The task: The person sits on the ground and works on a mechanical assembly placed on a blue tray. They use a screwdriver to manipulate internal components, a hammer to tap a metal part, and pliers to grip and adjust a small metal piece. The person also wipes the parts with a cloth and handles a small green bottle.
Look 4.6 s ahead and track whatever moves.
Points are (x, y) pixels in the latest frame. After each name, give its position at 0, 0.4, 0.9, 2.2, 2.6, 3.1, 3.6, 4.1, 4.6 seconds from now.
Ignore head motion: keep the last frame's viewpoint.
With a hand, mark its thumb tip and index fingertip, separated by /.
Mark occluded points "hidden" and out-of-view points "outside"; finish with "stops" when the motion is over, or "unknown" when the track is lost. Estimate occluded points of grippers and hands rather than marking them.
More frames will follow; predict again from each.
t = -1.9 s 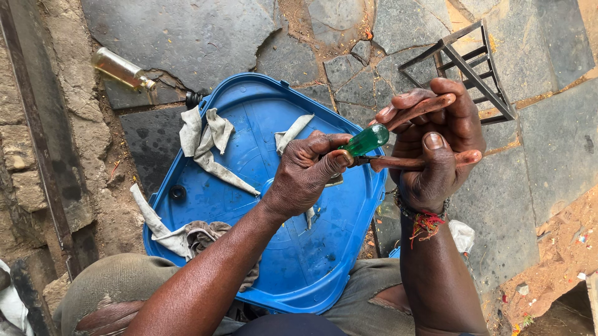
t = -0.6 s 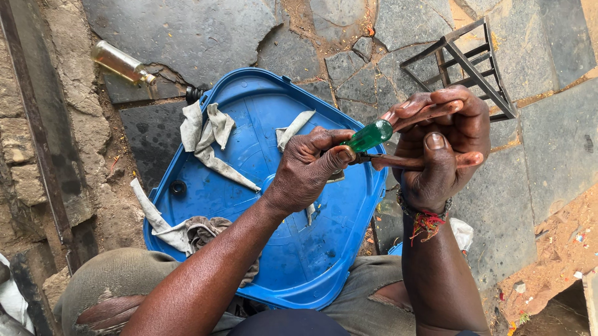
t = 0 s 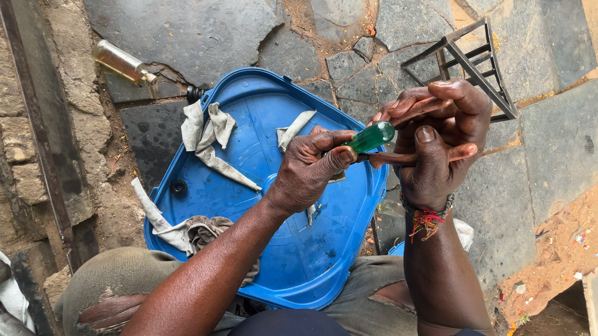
green-handled screwdriver: (364, 141) (363, 143) (356, 145) (341, 150) (342, 148) (340, 167) (337, 175) hidden hidden
orange-handled circlip pliers: (400, 140) (396, 142) (388, 153) (329, 203) stops
metal brake master cylinder: (336, 175) (336, 175) (334, 175) (330, 179) (328, 177) (325, 171) (310, 177) (307, 177) (311, 183)
left hand: (350, 155)/(358, 139) (348, 157)/(358, 140) (340, 155)/(354, 141) (333, 161)/(345, 151) (328, 161)/(341, 152) (319, 149)/(328, 144) (301, 157)/(308, 153) (301, 157)/(309, 156) (308, 171)/(310, 158)
right hand: (425, 125)/(439, 95) (421, 124)/(433, 106) (422, 136)/(427, 119) (333, 161)/(353, 139) (403, 156)/(384, 127) (380, 116)/(367, 155) (389, 138)/(374, 174) (381, 157)/(367, 185) (381, 148)/(365, 178)

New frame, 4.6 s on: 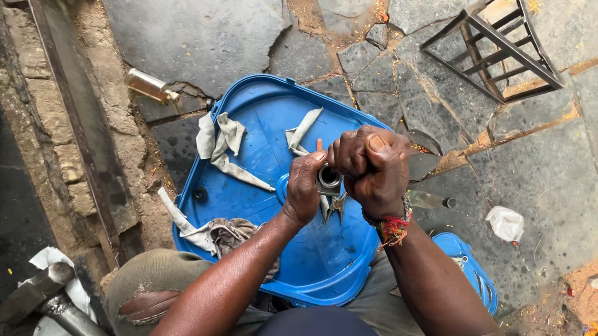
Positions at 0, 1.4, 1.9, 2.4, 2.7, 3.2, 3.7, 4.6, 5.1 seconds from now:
green-handled screwdriver: hidden hidden (322, 171) (323, 173) (325, 170) (322, 179) (338, 171) (368, 157) (356, 161)
metal brake master cylinder: (328, 179) (335, 182) (320, 181) (317, 180) (321, 175) (322, 181) (324, 184) (328, 190) (330, 193)
left hand: (324, 167)/(324, 155) (336, 195)/(333, 173) (345, 194)/(323, 168) (344, 194)/(317, 158) (340, 190)/(327, 154) (346, 180)/(344, 166) (335, 166)/(348, 164) (352, 161)/(362, 133) (375, 162)/(357, 142)
right hand: (375, 139)/(366, 169) (379, 142)/(371, 172) (375, 137)/(369, 166) (383, 131)/(373, 164) (366, 138)/(362, 165) (383, 145)/(372, 174) (380, 123)/(368, 157) (336, 136)/(345, 154) (324, 148)/(340, 157)

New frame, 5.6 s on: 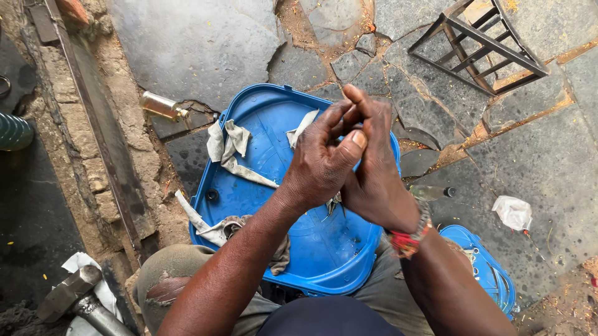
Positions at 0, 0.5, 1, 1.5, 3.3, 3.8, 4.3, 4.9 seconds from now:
green-handled screwdriver: (343, 146) (333, 151) (339, 157) hidden hidden hidden (309, 148) hidden
metal brake master cylinder: (340, 183) (343, 187) (342, 183) (344, 181) (330, 159) stops
left hand: (362, 136)/(362, 103) (359, 139)/(349, 158) (351, 164)/(337, 170) (352, 145)/(344, 172) unknown
right hand: (331, 150)/(352, 91) (319, 183)/(336, 146) (319, 182)/(329, 162) (318, 185)/(332, 154) (411, 280)/(408, 284) (393, 283)/(390, 283) (391, 280)/(389, 279) (458, 242)/(455, 228)

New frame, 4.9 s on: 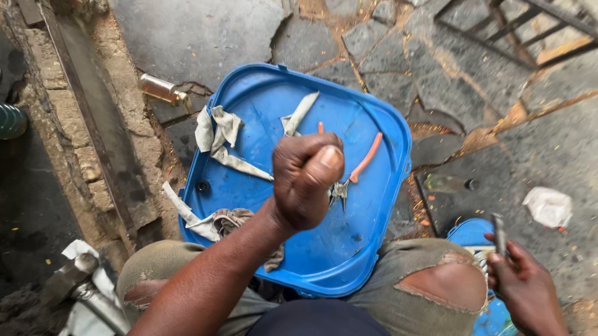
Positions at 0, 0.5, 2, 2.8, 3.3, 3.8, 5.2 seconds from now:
orange-handled circlip pliers: (348, 172) (348, 172) (348, 172) (348, 172) (348, 172) (348, 172) (382, 155)
long hex-head bolt: (499, 237) (417, 211) (355, 167) (371, 179) (407, 190) (324, 226) (271, 235)
left hand: (332, 154)/(324, 176) (324, 143)/(315, 167) (320, 140)/(317, 165) (318, 144)/(314, 170) (313, 144)/(306, 172) (322, 142)/(308, 166) (311, 134)/(302, 163)
right hand: (492, 258)/(490, 241) (429, 208)/(435, 196) (358, 172)/(373, 159) (365, 183)/(378, 170) (415, 194)/(426, 189) (336, 206)/(337, 202) (576, 176)/(463, 195)

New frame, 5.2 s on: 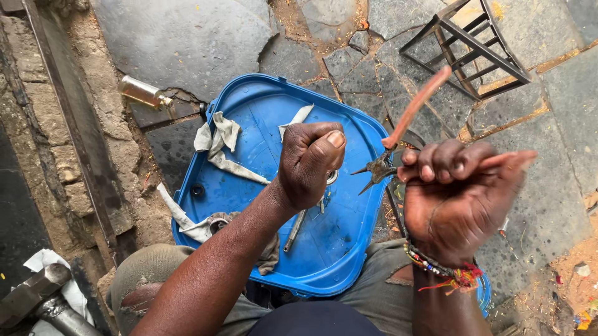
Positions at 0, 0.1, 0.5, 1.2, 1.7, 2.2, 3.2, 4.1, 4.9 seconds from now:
orange-handled circlip pliers: (420, 149) (413, 147) (367, 155) (364, 159) (378, 153) (362, 157) (384, 159) (388, 162) (392, 165)
left hand: (336, 137)/(322, 164) (336, 137)/(323, 164) (335, 136)/(325, 164) (326, 135)/(317, 164) (322, 137)/(316, 166) (323, 140)/(316, 170) (339, 159)/(330, 180) (342, 161)/(333, 180) (345, 161)/(333, 183)
right hand: (535, 165)/(458, 184) (537, 174)/(449, 192) (476, 189)/(401, 198) (474, 201)/(403, 197) (493, 202)/(414, 200) (481, 180)/(407, 189) (519, 169)/(439, 191) (504, 186)/(426, 198) (528, 195)/(440, 206)

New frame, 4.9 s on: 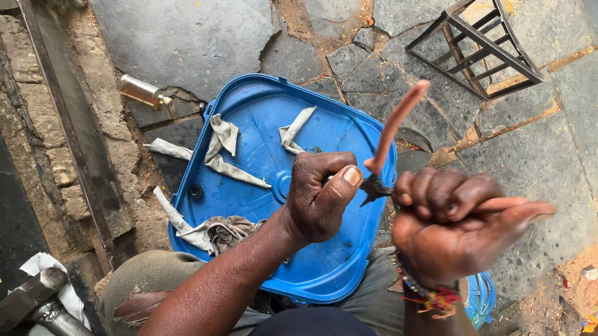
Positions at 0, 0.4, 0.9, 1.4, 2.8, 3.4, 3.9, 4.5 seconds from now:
green-handled screwdriver: hidden hidden hidden hidden (280, 210) (288, 233) (295, 251) outside
orange-handled circlip pliers: (402, 173) (418, 160) (357, 180) stops
metal brake master cylinder: hidden hidden (314, 196) hidden (351, 221) (316, 202) (263, 180) (246, 181)
left hand: (353, 173)/(339, 194) (348, 165)/(329, 186) (331, 171)/(334, 186) (380, 179)/(362, 191) (255, 167)/(265, 180) (278, 180)/(313, 179) (227, 170)/(263, 158) (218, 173)/(232, 175)
right hand: (551, 217)/(453, 223) (504, 173)/(450, 185) (302, 205)/(311, 168) (317, 186)/(324, 160) (324, 220)/(340, 205) (283, 233)/(311, 184) (309, 234)/(296, 231) outside

